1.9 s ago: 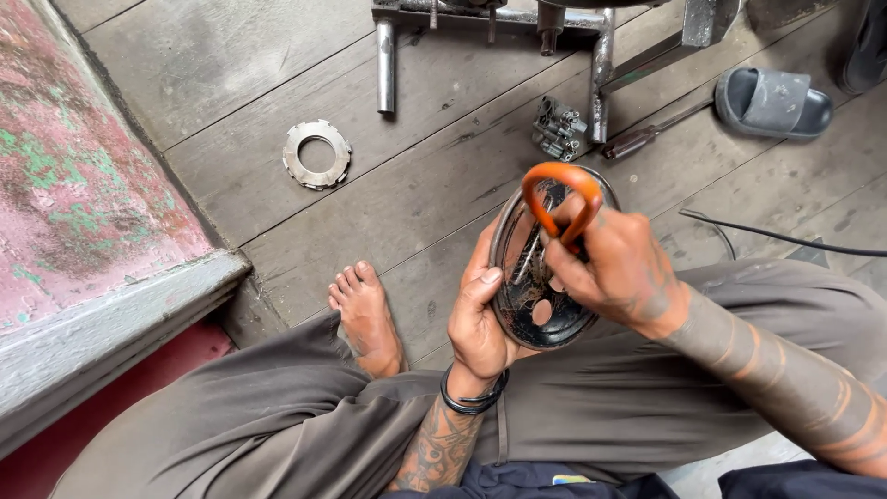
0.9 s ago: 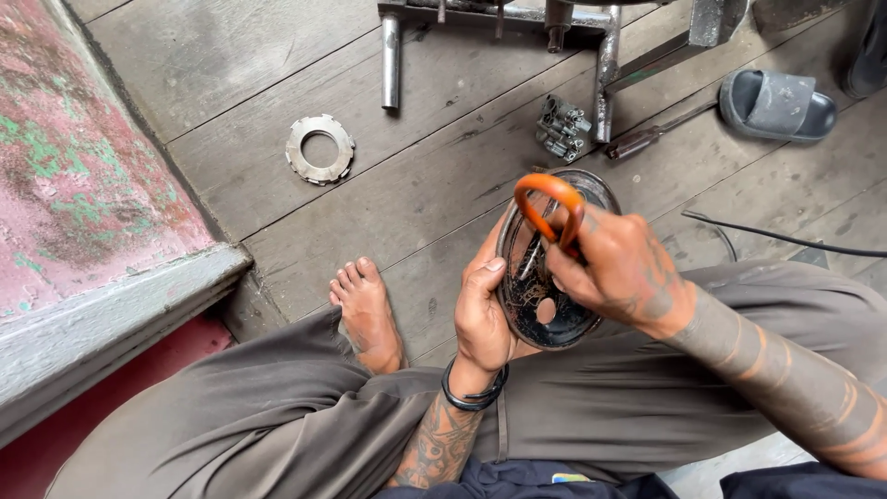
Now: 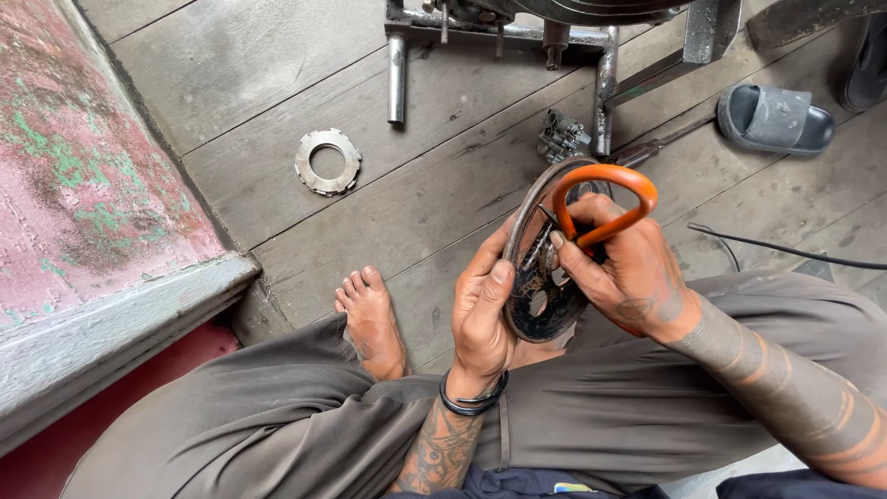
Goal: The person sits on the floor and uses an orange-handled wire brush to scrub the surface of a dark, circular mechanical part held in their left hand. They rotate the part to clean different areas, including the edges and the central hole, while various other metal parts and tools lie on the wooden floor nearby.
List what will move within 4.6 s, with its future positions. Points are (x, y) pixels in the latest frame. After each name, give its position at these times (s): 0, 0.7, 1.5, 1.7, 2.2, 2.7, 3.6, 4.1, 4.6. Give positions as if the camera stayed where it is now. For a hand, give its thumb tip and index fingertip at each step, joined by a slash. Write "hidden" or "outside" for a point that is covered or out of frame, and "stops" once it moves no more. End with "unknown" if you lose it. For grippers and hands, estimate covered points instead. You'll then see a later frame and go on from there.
orange-handled scissors: (578, 240) (574, 248) (571, 241) (564, 252) (560, 257) (569, 242) (571, 230) (576, 223) (582, 213)
left hand: (505, 264)/(520, 214) (498, 257)/(519, 219) (499, 256)/(519, 224) (496, 256)/(516, 224) (494, 255)/(519, 223) (501, 254)/(518, 220) (488, 254)/(504, 220) stops
right hand: (563, 240)/(564, 229) (556, 242)/(558, 220) (556, 236)/(553, 217) (546, 249)/(543, 227) (542, 257)/(536, 232) (552, 236)/(558, 218) (554, 229)/(565, 228) (556, 223)/(568, 223) (568, 218)/(571, 218)

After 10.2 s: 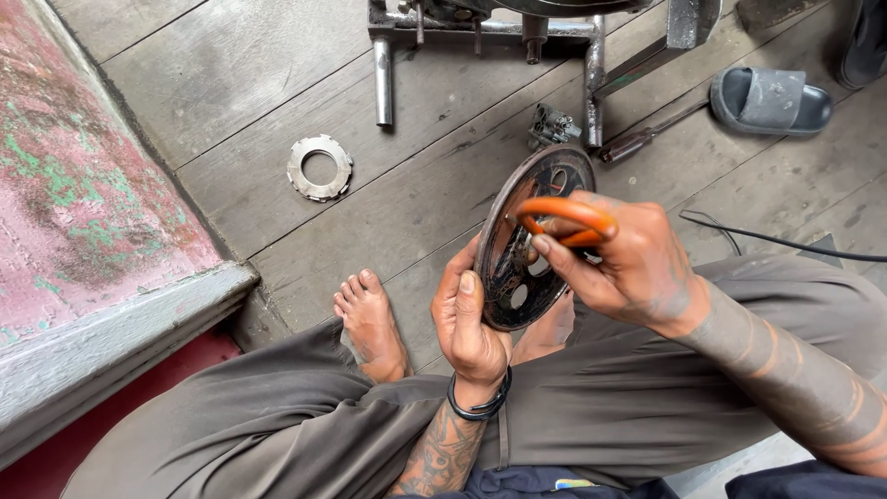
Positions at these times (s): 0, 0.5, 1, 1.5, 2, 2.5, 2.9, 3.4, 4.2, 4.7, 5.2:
orange-handled scissors: (563, 240) (566, 238) (567, 235) (568, 235) (564, 241) (564, 240) (576, 223) (572, 225) (566, 234) stops
right hand: (543, 244)/(532, 210) (544, 243)/(533, 205) (545, 239)/(541, 215) (550, 238)/(557, 230) (540, 244)/(529, 209) (543, 241)/(546, 230) (555, 223)/(564, 218) (551, 228)/(558, 212) (545, 235)/(535, 201) (539, 244)/(524, 210) (542, 236)/(528, 193)

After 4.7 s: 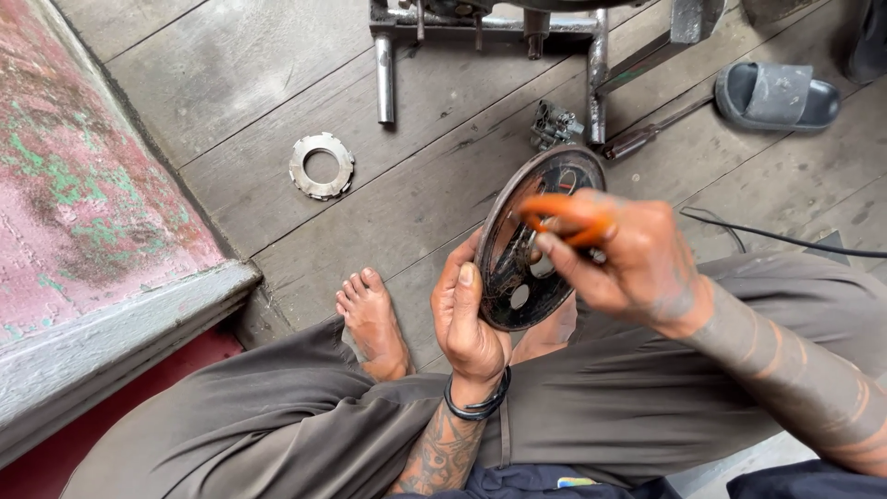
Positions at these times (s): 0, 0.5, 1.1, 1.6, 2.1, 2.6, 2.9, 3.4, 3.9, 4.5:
dark round metal plate with holes: (534, 241) (534, 244) (535, 245) (535, 243) (534, 243) (535, 243) (536, 240) (546, 244) (595, 295) (588, 289)
orange-handled scissors: (570, 238) (568, 232) (568, 243) (567, 247) (570, 244) (569, 245) (575, 226) (622, 210) (793, 241) (734, 226)
left hand: (468, 271)/(490, 232) (474, 271)/(493, 230) (469, 277)/(488, 237) (469, 275)/(485, 236) (472, 275)/(490, 234) (475, 273)/(494, 232) (476, 270)/(495, 230) (468, 266)/(488, 222) (489, 307)/(520, 263) (486, 282)/(512, 253)
right hand: (543, 241)/(528, 207) (547, 233)/(532, 189) (542, 249)/(532, 231) (544, 257)/(521, 231) (544, 254)/(526, 230) (544, 251)/(525, 230) (550, 231)/(553, 215) (611, 215)/(610, 212) (831, 218)/(814, 216) (757, 203)/(739, 197)

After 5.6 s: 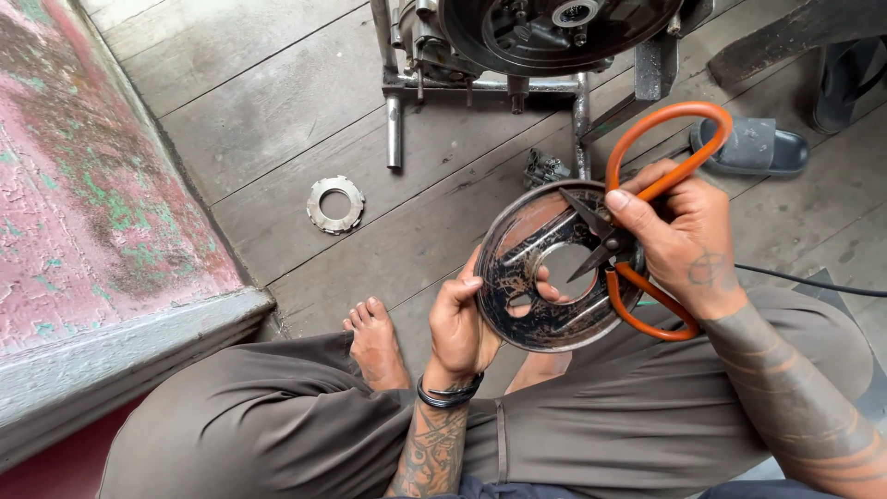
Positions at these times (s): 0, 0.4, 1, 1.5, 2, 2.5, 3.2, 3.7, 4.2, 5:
dark round metal plate with holes: (559, 268) (548, 268) (543, 256) (543, 252) (534, 254) (536, 254) (534, 258) (532, 256) (535, 257) (537, 248)
orange-handled scissors: (624, 216) (595, 228) (583, 223) (581, 216) (567, 221) (572, 218) (560, 229) (552, 237) (560, 228) (567, 217)
left hand: (476, 280)/(516, 232) (477, 281)/(527, 249) (476, 275)/(524, 246) (463, 265)/(520, 251) (454, 265)/(494, 232) (460, 266)/(503, 236) (463, 271)/(507, 238) (470, 270)/(507, 235) (470, 271)/(511, 237) (477, 270)/(517, 234)
right hand: (616, 203)/(619, 200) (583, 227)/(591, 220) (569, 221)/(581, 210) (565, 216)/(577, 214) (552, 219)/(566, 212) (556, 213)/(569, 208) (543, 221)/(554, 226) (534, 230)/(546, 238) (545, 224)/(554, 226) (553, 215)/(559, 218)

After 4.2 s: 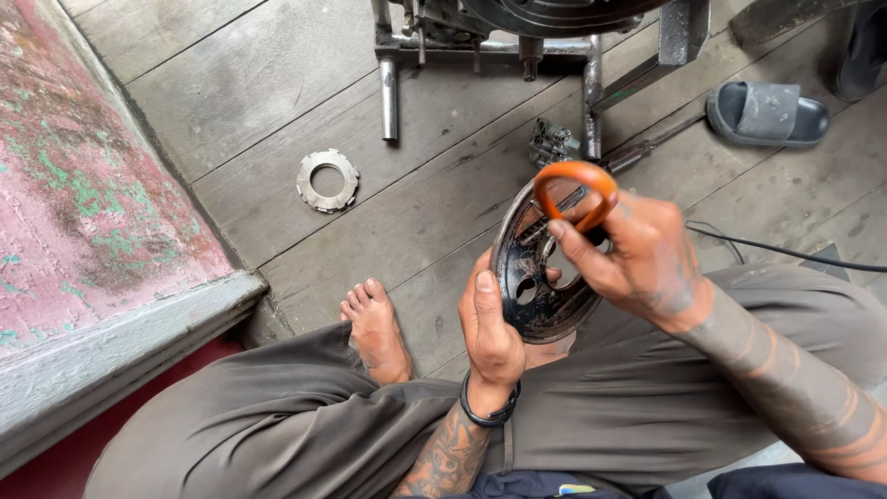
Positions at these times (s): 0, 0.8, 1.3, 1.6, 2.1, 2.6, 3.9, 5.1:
dark round metal plate with holes: (547, 258) (550, 249) (548, 251) (551, 249) (551, 247) (553, 247) (512, 250) (514, 271)
orange-handled scissors: (577, 227) (584, 215) (580, 223) (586, 217) (585, 223) (587, 220) (514, 210) (521, 247)
left hand: (478, 274)/(521, 235) (486, 274)/(527, 233) (484, 276)/(521, 234) (487, 278)/(523, 235) (486, 279)/(524, 237) (490, 279)/(528, 236) (444, 273)/(487, 239) (473, 287)/(498, 271)
right hand: (560, 223)/(570, 225) (568, 213)/(575, 215) (563, 220)/(575, 226) (565, 215)/(577, 218) (565, 222)/(575, 226) (568, 221)/(578, 223) (499, 213)/(514, 217) (499, 250)/(515, 240)

